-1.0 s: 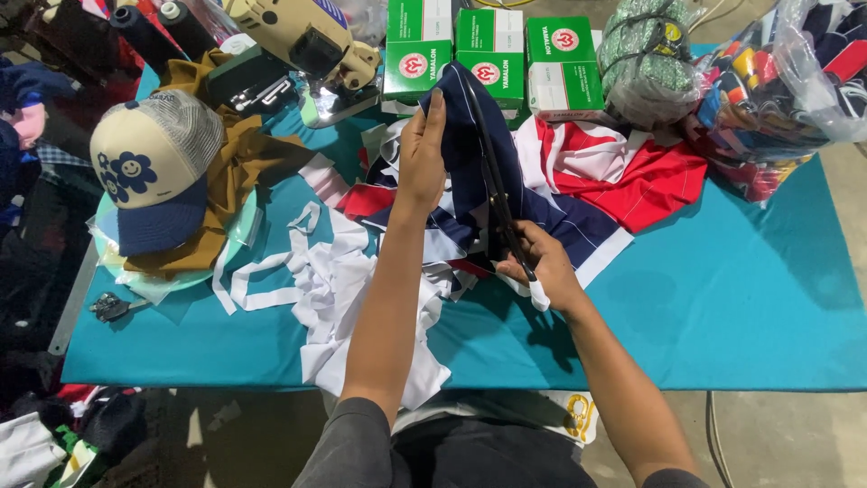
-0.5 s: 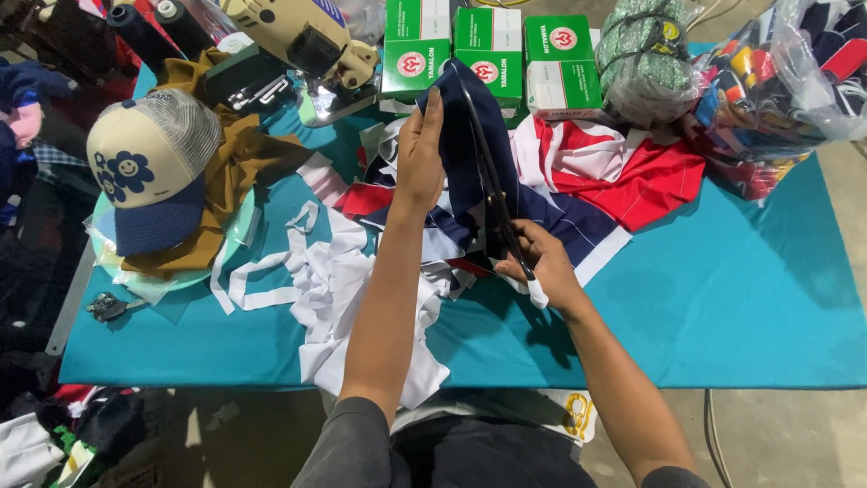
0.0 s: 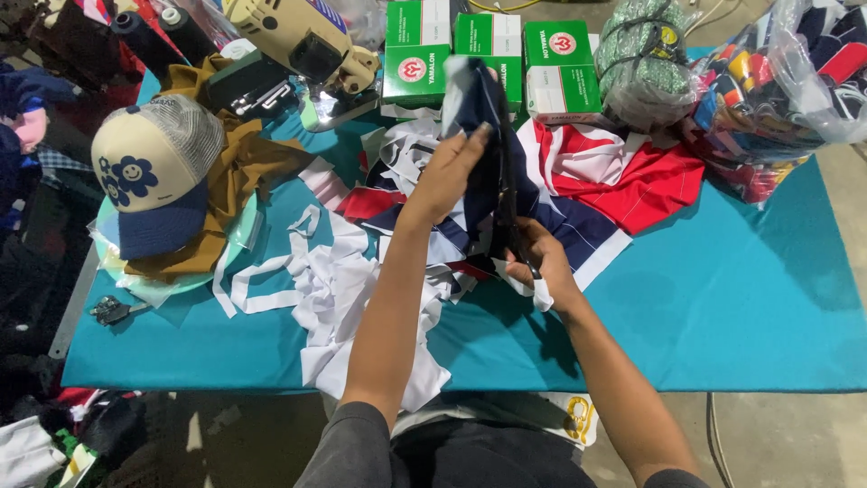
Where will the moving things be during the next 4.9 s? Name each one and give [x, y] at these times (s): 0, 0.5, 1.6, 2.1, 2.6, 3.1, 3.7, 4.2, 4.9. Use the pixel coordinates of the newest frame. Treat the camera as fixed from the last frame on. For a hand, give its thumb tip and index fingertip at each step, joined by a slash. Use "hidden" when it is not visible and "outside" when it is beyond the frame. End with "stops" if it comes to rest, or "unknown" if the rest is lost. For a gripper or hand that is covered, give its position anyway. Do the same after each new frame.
large black scissors: [507, 194] [501, 196] [497, 203] [496, 205] [502, 197] [512, 192] [491, 209] [492, 206] [496, 203]
navy fabric with white edges: [485, 169] [480, 172] [473, 175] [473, 176] [492, 170] [489, 170] [469, 178] stops
left hand: [485, 124]/[498, 152] [465, 108]/[477, 119] [441, 102]/[456, 108] [441, 101]/[456, 112] [464, 121]/[480, 124] [483, 121]/[490, 114] [437, 102]/[454, 121] [433, 101]/[443, 132] [433, 102]/[432, 144]

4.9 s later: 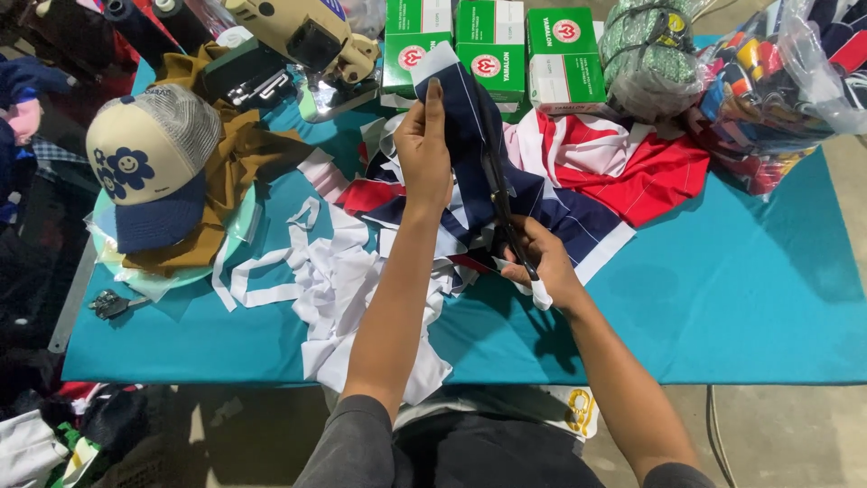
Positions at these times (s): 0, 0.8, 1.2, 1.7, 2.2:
large black scissors: [499, 197] [501, 198] [505, 194] [521, 186] [521, 185]
navy fabric with white edges: [474, 167] [478, 168] [485, 168] [501, 175] [503, 175]
left hand: [435, 92]/[433, 135] [439, 92]/[442, 132] [457, 98]/[452, 141] [484, 118]/[502, 145] [485, 119]/[505, 145]

